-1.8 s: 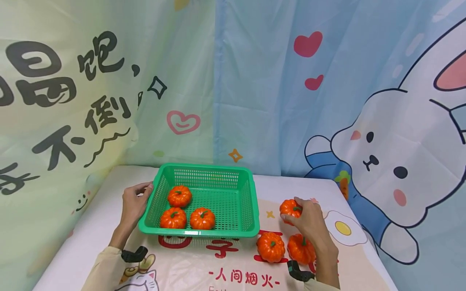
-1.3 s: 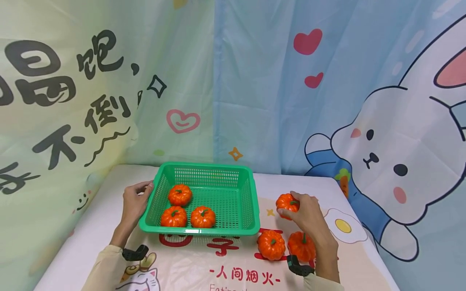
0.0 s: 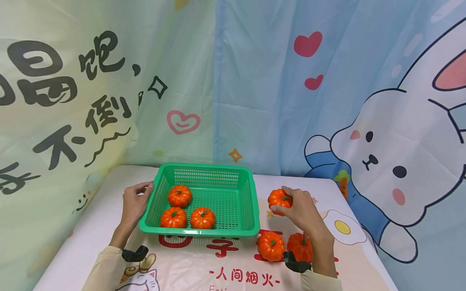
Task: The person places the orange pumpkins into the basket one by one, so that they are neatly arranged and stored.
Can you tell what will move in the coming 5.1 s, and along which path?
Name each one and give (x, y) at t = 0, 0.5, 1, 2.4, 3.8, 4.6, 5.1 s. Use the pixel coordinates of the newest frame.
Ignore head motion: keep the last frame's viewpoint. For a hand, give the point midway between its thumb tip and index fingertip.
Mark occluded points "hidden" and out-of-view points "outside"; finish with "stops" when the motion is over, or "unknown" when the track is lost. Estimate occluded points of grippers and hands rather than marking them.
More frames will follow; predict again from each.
small orange pumpkin: (280, 201) (275, 199) (266, 195) (244, 194) (225, 196) (217, 193) (211, 191)
right hand: (280, 196) (275, 194) (267, 190) (242, 193) (225, 198) (218, 193) (212, 192)

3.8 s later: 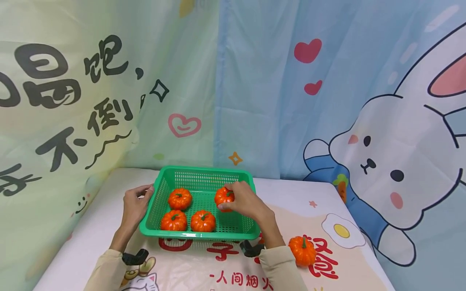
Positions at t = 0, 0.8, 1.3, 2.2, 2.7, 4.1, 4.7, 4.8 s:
small orange pumpkin: (226, 199) (218, 196) (212, 194) (206, 193) (206, 196) stops
right hand: (226, 200) (219, 196) (213, 194) stops

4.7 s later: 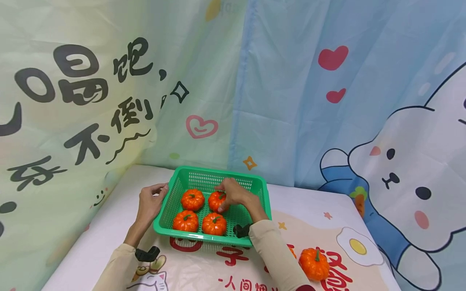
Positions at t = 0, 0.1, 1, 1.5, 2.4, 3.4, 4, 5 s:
right hand: (221, 199) (222, 198) (233, 193) (244, 195) (265, 200) (282, 212) (284, 235) (283, 254)

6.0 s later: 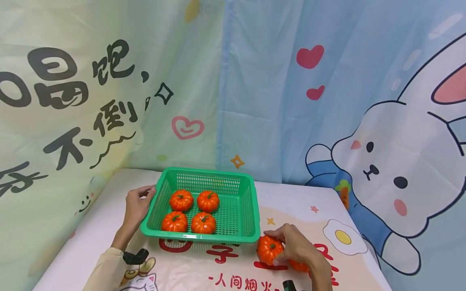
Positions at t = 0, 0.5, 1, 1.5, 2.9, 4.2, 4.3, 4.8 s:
small orange pumpkin: (271, 250) (273, 246) (276, 239) (277, 236) (275, 228) (250, 216) (248, 216) (241, 218)
right hand: (272, 244) (273, 240) (276, 234) (277, 232) (275, 224) (252, 212) (251, 211) (243, 213)

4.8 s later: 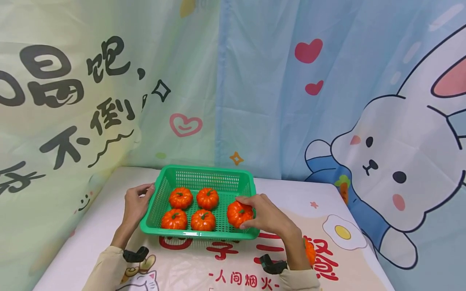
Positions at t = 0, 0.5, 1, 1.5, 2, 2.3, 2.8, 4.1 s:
small orange pumpkin: (240, 215) (236, 218) (232, 220) stops
right hand: (242, 211) (237, 214) (235, 217) (232, 221) (231, 220) (232, 221) (233, 220) (246, 210)

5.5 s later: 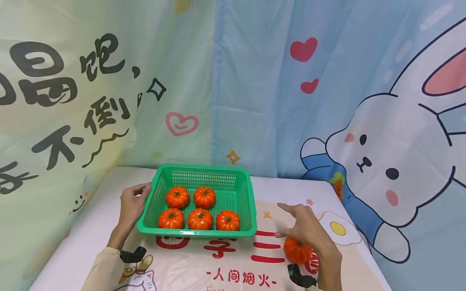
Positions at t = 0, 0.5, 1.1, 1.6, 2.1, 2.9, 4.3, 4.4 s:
small orange pumpkin: (299, 249) (299, 249) (299, 249) (298, 248) (298, 248) (295, 243) (280, 218) (279, 216)
right hand: (280, 216) (288, 223) (298, 232) (298, 240) (298, 242) (295, 237) (282, 214) (282, 213)

